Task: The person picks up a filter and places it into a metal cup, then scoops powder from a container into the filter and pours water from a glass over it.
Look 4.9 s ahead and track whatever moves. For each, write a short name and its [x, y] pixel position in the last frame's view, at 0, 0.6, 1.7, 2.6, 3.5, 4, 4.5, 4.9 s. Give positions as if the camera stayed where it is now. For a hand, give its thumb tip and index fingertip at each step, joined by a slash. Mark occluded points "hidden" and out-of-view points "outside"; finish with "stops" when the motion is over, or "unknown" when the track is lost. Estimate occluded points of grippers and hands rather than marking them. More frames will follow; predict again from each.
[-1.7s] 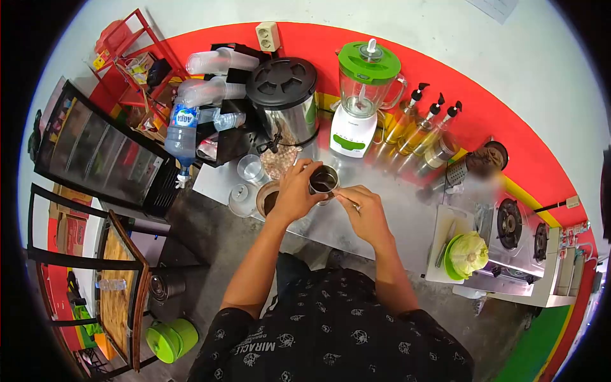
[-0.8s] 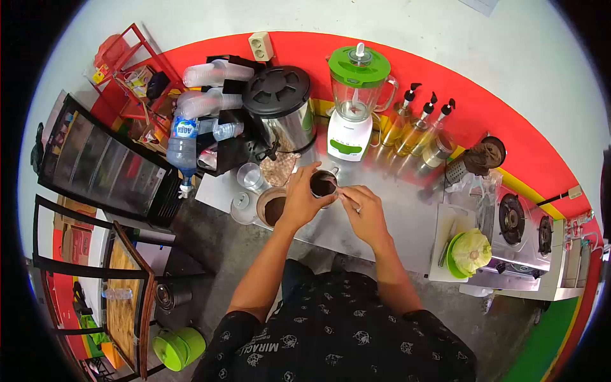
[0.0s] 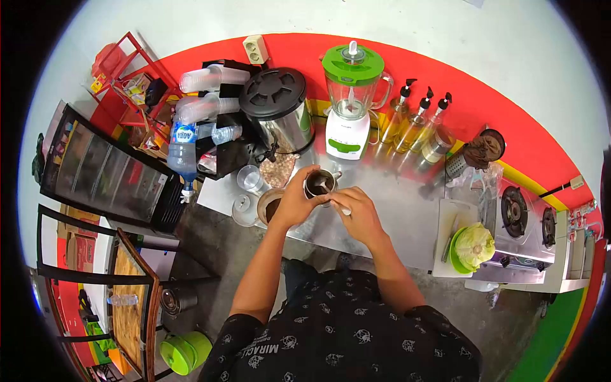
metal spoon: [332, 199] [333, 188] [335, 194] [325, 197] [337, 188] [329, 191] [331, 189] [340, 185]
left hand: [328, 197]/[317, 166] [326, 200]/[320, 168] [322, 202]/[330, 170] [324, 200]/[333, 169] [322, 198]/[336, 167] [320, 196]/[324, 164] stops
right hand: [334, 201]/[330, 192] [334, 186]/[334, 184] [339, 199]/[340, 195] [328, 203]/[330, 196] [338, 189]/[338, 185] [332, 192]/[330, 185] [335, 190]/[333, 186] [346, 188]/[347, 185]

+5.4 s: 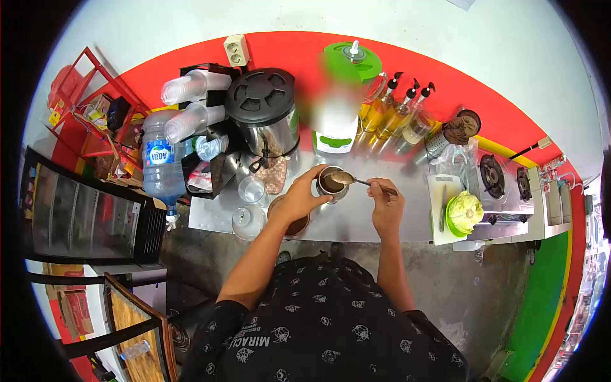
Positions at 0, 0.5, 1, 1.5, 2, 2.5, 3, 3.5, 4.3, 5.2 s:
metal spoon: [363, 182] [364, 187] [367, 185] [305, 207] [301, 219] [300, 215] [312, 209] [346, 187] [368, 186] [358, 183]
left hand: [330, 198]/[324, 165] [302, 208]/[294, 177] [269, 217]/[259, 195] [263, 225]/[257, 207] [259, 240]/[253, 224] [257, 243]/[252, 229] [265, 234]/[265, 220] [284, 192]/[287, 179] [320, 198]/[326, 179] [323, 207]/[330, 184]
right hand: [372, 181]/[369, 181] [376, 183]/[369, 182] [380, 184]/[374, 182] [313, 204]/[310, 201] [298, 215]/[298, 212] [301, 208]/[302, 207] [317, 201]/[314, 202] [364, 180]/[357, 181] [376, 187]/[374, 182] [363, 183]/[362, 178]

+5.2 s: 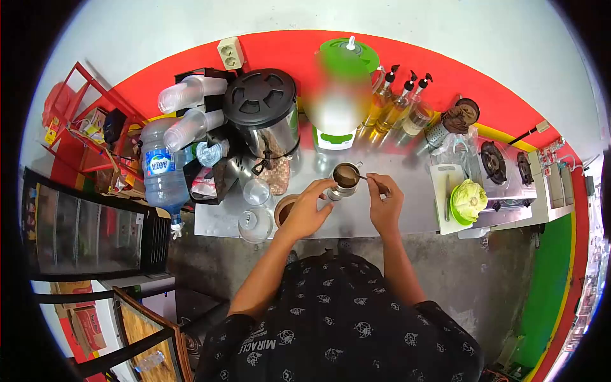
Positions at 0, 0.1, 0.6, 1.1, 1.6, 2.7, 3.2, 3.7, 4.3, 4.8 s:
metal spoon: [364, 179] [364, 179] [367, 174] [382, 179] [400, 197] [373, 180] stops
clear drinking glass: [256, 192] [256, 192] [256, 192] [256, 195] [258, 191] [317, 164] [328, 163] [330, 161] stops
left hand: [330, 205]/[336, 182] [330, 204]/[335, 182] [291, 196]/[288, 177] [264, 207]/[243, 182] [273, 200]/[260, 180] [316, 180]/[317, 143] [323, 176]/[330, 142] [325, 172]/[332, 141] stops
right hand: [369, 178]/[367, 173] [370, 178]/[368, 174] [376, 175]/[374, 171] [395, 180]/[392, 175] [416, 201]/[414, 196] [383, 177]/[382, 173] stops

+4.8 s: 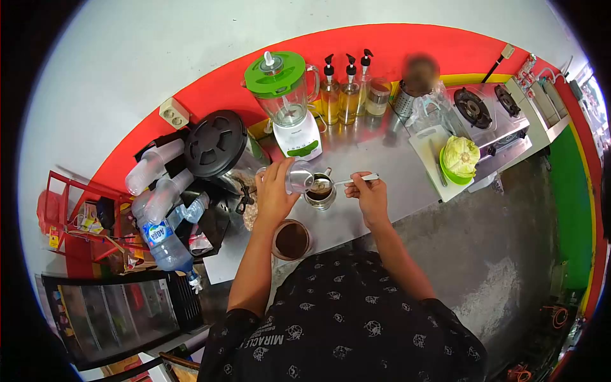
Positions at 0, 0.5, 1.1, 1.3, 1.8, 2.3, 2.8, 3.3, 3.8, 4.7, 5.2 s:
clear drinking glass: [298, 177] [298, 179] [297, 178] [293, 179] [278, 187] [271, 191] [278, 190] [293, 179] [299, 177] [292, 176] [281, 182]
left hand: [299, 188]/[293, 157] [297, 188]/[292, 158] [298, 192]/[290, 159] [296, 192]/[285, 161] [290, 197]/[271, 174] [284, 200]/[263, 178] [285, 200]/[265, 174] [295, 193]/[283, 161] [300, 190]/[291, 158] [296, 189]/[284, 158] [288, 192]/[268, 167]
right hand: [354, 172]/[351, 174] [356, 172]/[353, 174] [357, 172]/[354, 175] [356, 173]/[353, 174] [358, 172]/[354, 174] [361, 167]/[357, 169] [358, 170]/[355, 172] [357, 170]/[354, 172] [357, 167]/[354, 171] [358, 166]/[355, 169] [364, 162]/[360, 166]

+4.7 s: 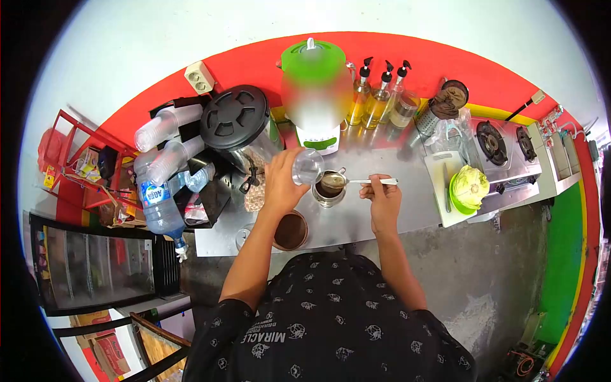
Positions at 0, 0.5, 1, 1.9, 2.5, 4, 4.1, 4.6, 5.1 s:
metal spoon: [359, 181] [365, 179] [370, 177] [360, 177] [356, 178] [353, 169] [355, 167] [356, 170] [356, 176]
clear drinking glass: [306, 167] [293, 171] [293, 173] [291, 180] [302, 173] [299, 171] [288, 171] [235, 197] [244, 198]
left hand: [307, 181]/[303, 148] [298, 183]/[285, 153] [300, 185]/[284, 154] [298, 193]/[283, 162] [300, 186]/[294, 152] [301, 182]/[286, 154] [296, 183]/[272, 157] [256, 197]/[221, 186] [263, 203]/[236, 185]
right hand: [374, 173]/[370, 175] [380, 170]/[375, 173] [385, 169]/[380, 171] [372, 171]/[368, 172] [370, 168]/[367, 171] [363, 156]/[360, 159] [363, 155]/[361, 158] [366, 157]/[362, 160] [367, 164]/[364, 167]

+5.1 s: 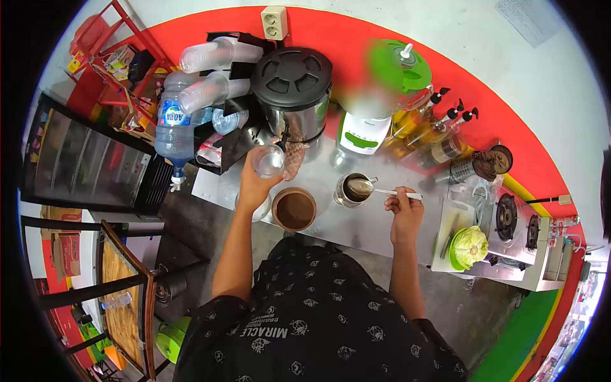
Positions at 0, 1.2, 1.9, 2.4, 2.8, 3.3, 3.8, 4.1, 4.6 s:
metal spoon: [385, 191] [384, 190] [385, 190] [386, 191] [388, 191] [396, 196] [376, 190] [366, 199] [371, 194]
clear drinking glass: [268, 161] [266, 173] stops
left hand: [284, 174]/[265, 145] [280, 185]/[262, 157] [287, 184]/[277, 148] [337, 196]/[346, 159] [342, 198]/[349, 162] [347, 201]/[355, 163] [350, 203]/[356, 165] stops
right hand: [400, 185]/[396, 187] [401, 187]/[396, 186] [402, 186]/[396, 187] [402, 185]/[397, 187] [404, 187]/[399, 187] [410, 193]/[405, 193] [382, 191]/[382, 187] [366, 206]/[366, 198] [374, 197]/[374, 193]

